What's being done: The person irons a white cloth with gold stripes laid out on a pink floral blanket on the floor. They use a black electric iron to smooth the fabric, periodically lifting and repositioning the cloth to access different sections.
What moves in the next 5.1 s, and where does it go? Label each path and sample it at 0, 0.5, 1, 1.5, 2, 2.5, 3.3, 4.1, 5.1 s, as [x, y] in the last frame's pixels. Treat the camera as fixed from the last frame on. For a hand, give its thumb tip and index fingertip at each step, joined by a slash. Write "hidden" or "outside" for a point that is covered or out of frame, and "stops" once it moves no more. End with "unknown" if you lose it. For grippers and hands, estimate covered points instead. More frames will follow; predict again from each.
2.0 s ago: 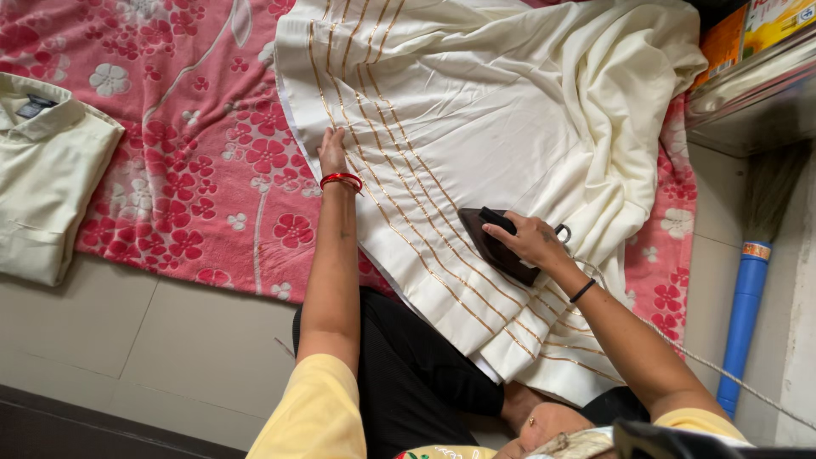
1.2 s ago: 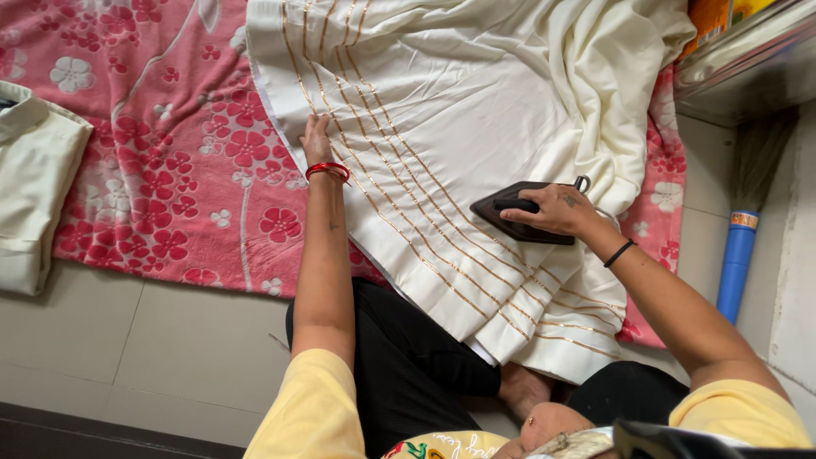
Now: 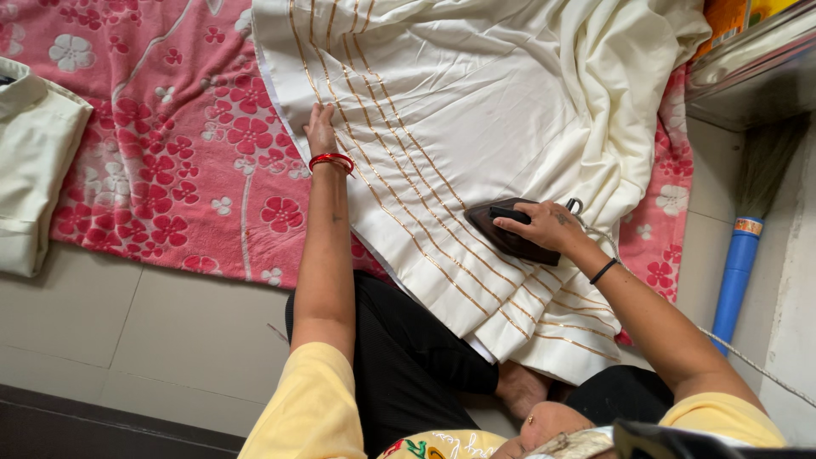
black electric iron: [513, 229] [492, 225] [477, 213] [463, 195] [443, 174] [414, 144] [452, 212] [467, 224] [437, 192]
left hand: [330, 107]/[316, 103] [323, 103]/[311, 103] [320, 100]/[310, 103] [319, 97]/[310, 103] [313, 90]/[304, 95] [316, 91]/[300, 90] [321, 152]/[307, 146] [343, 142]/[341, 135] [337, 129]/[336, 122]
right hand: [497, 224]/[516, 225] [477, 207]/[495, 215] [460, 189]/[480, 201] [445, 166]/[468, 190] [424, 142]/[447, 169] [392, 107]/[417, 129] [429, 182]/[455, 202] [448, 196]/[464, 213] [415, 160]/[439, 185]

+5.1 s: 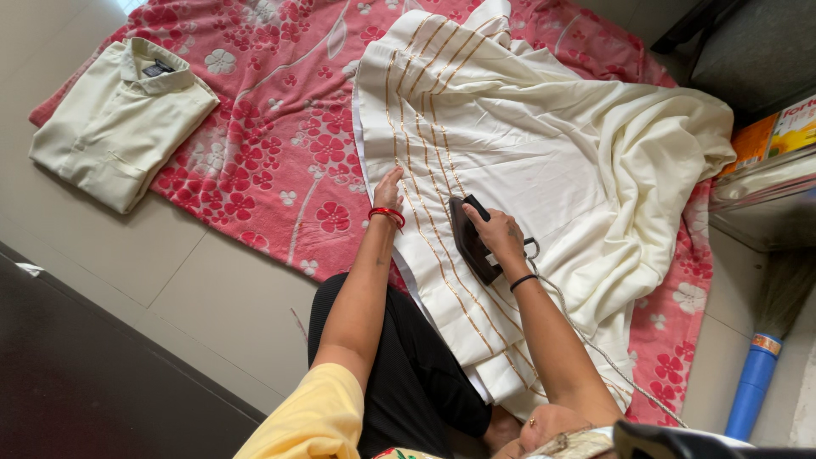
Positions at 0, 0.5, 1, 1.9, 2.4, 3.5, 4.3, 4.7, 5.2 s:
black electric iron: [477, 238] [467, 221] [453, 188] [482, 272] [468, 256] [469, 251] [448, 216] [434, 191] [457, 255]
left hand: [399, 171]/[399, 166] [399, 171]/[399, 166] [397, 170]/[395, 164] [387, 173]/[375, 174] [382, 171]/[377, 172] [385, 204]/[363, 176] [378, 206]/[353, 169] [374, 200]/[353, 157] [372, 197]/[371, 159]
right hand: [464, 206]/[480, 234] [454, 187]/[470, 217] [440, 151]/[456, 177] [469, 244]/[489, 269] [454, 227]/[474, 253] [461, 219]/[474, 249] [436, 181]/[453, 213] [419, 155]/[438, 183] [442, 225]/[461, 250]

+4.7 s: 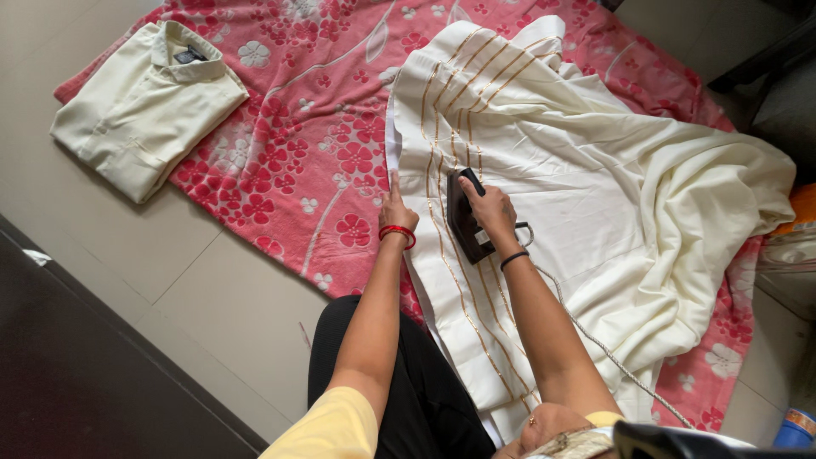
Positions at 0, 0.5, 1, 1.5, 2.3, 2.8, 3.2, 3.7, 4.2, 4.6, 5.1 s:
black electric iron: [471, 215] [487, 285] [471, 272] [458, 229] [480, 269] [479, 262] [474, 252] [472, 248] [474, 242] [454, 214] [462, 265]
left hand: [405, 214]/[390, 169] [404, 212]/[408, 173] [404, 211]/[403, 173] [405, 210]/[404, 173] [443, 199]/[438, 174] [434, 168]/[431, 168] [419, 150]/[422, 150] [448, 181]/[438, 169] [425, 157]/[420, 158] [423, 142]/[412, 134] [412, 158]/[400, 149]
right hand: [460, 177]/[475, 207] [475, 252]/[491, 279] [458, 241]/[474, 266] [446, 191]/[462, 220] [468, 235]/[482, 264] [469, 225]/[482, 254] [463, 216]/[477, 246] [461, 211]/[476, 239] [466, 203]/[477, 228] [442, 177]/[457, 205] [446, 228]/[463, 256]

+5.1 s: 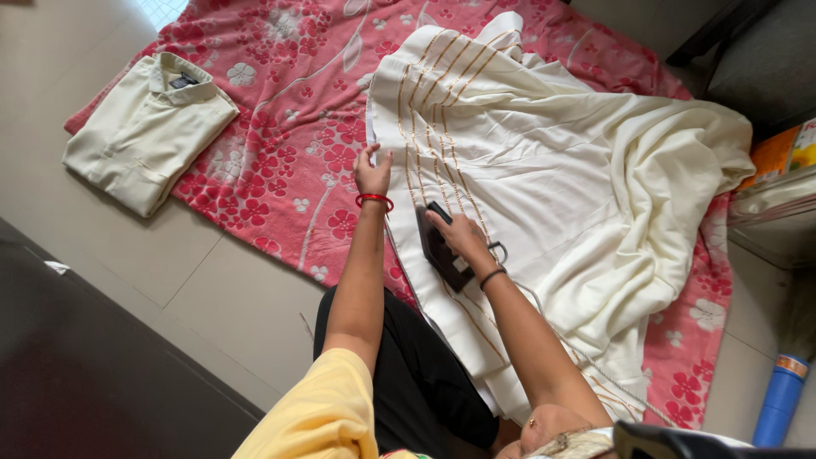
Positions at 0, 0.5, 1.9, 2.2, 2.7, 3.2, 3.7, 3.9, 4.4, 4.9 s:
black electric iron: [446, 247] [454, 269] [452, 266] [441, 231] [435, 233] [626, 294] [776, 330] [756, 335] [748, 344] [748, 344]
white cloth with gold stripes: [542, 210] [548, 216] [546, 204] [546, 203] [553, 220] [532, 209] [561, 226] [550, 230] [555, 227] [551, 217]
left hand: [389, 152]/[377, 145] [382, 168]/[377, 166] [380, 141]/[375, 136] [380, 142]/[376, 137] [377, 146]/[372, 141] [386, 159]/[377, 156] [402, 185]/[362, 170] [403, 195]/[372, 184] [416, 199]/[379, 178] [429, 200]/[413, 186]
right hand: [427, 213]/[447, 239] [440, 237]/[458, 264] [438, 237]/[457, 256] [426, 198]/[446, 218] [411, 208]/[435, 224] [628, 265]/[632, 273] [757, 337]/[783, 342] [735, 338]/[761, 346] [662, 287]/[680, 297] [607, 222]/[628, 202]

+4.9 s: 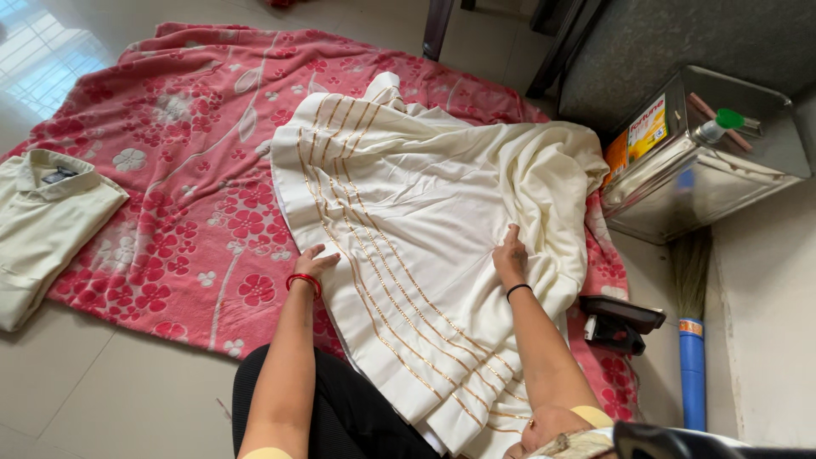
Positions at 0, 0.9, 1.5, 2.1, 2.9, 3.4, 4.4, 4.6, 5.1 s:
white cloth with gold stripes: [449, 249] [488, 271] [485, 247] [480, 258] [474, 221] [431, 184] [443, 248] [448, 254] [451, 245]
left hand: [340, 254]/[324, 243] [389, 311]/[360, 286] [370, 207]/[363, 217] [351, 224]/[342, 208] [351, 226]/[340, 228] [314, 203]/[296, 187] [304, 218]/[299, 190] [353, 218]/[346, 187] [478, 320]/[482, 291]
right hand: [499, 245]/[511, 225] [422, 351]/[428, 325] [423, 381]/[418, 351] [443, 421]/[440, 404] [354, 123]/[373, 106] [309, 78]/[324, 60] [337, 354]/[348, 320] [429, 307]/[426, 294] [637, 331]/[666, 343]

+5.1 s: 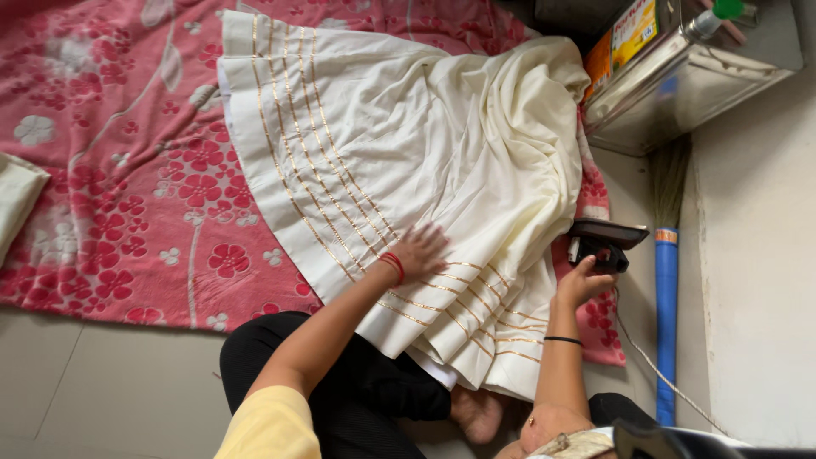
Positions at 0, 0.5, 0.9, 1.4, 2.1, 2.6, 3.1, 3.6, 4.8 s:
black electric iron: [603, 245] [561, 183] [434, 219] [478, 161] [440, 222] [474, 168] [441, 205] [463, 147] [389, 202]
left hand: [449, 267]/[449, 237] [422, 262]/[428, 246] [377, 205]/[372, 184] [379, 208]/[363, 176] [372, 202]/[361, 175] [364, 203]/[349, 177] [362, 201]/[341, 172] [349, 205]/[321, 173] [341, 225]/[341, 209]
right hand: [594, 254]/[619, 262] [559, 183]/[575, 186] [434, 186]/[439, 195] [485, 131]/[492, 138] [432, 196]/[440, 200] [466, 144]/[481, 139] [430, 186]/[445, 180] [456, 123]/[475, 120] [376, 184]/[393, 177]

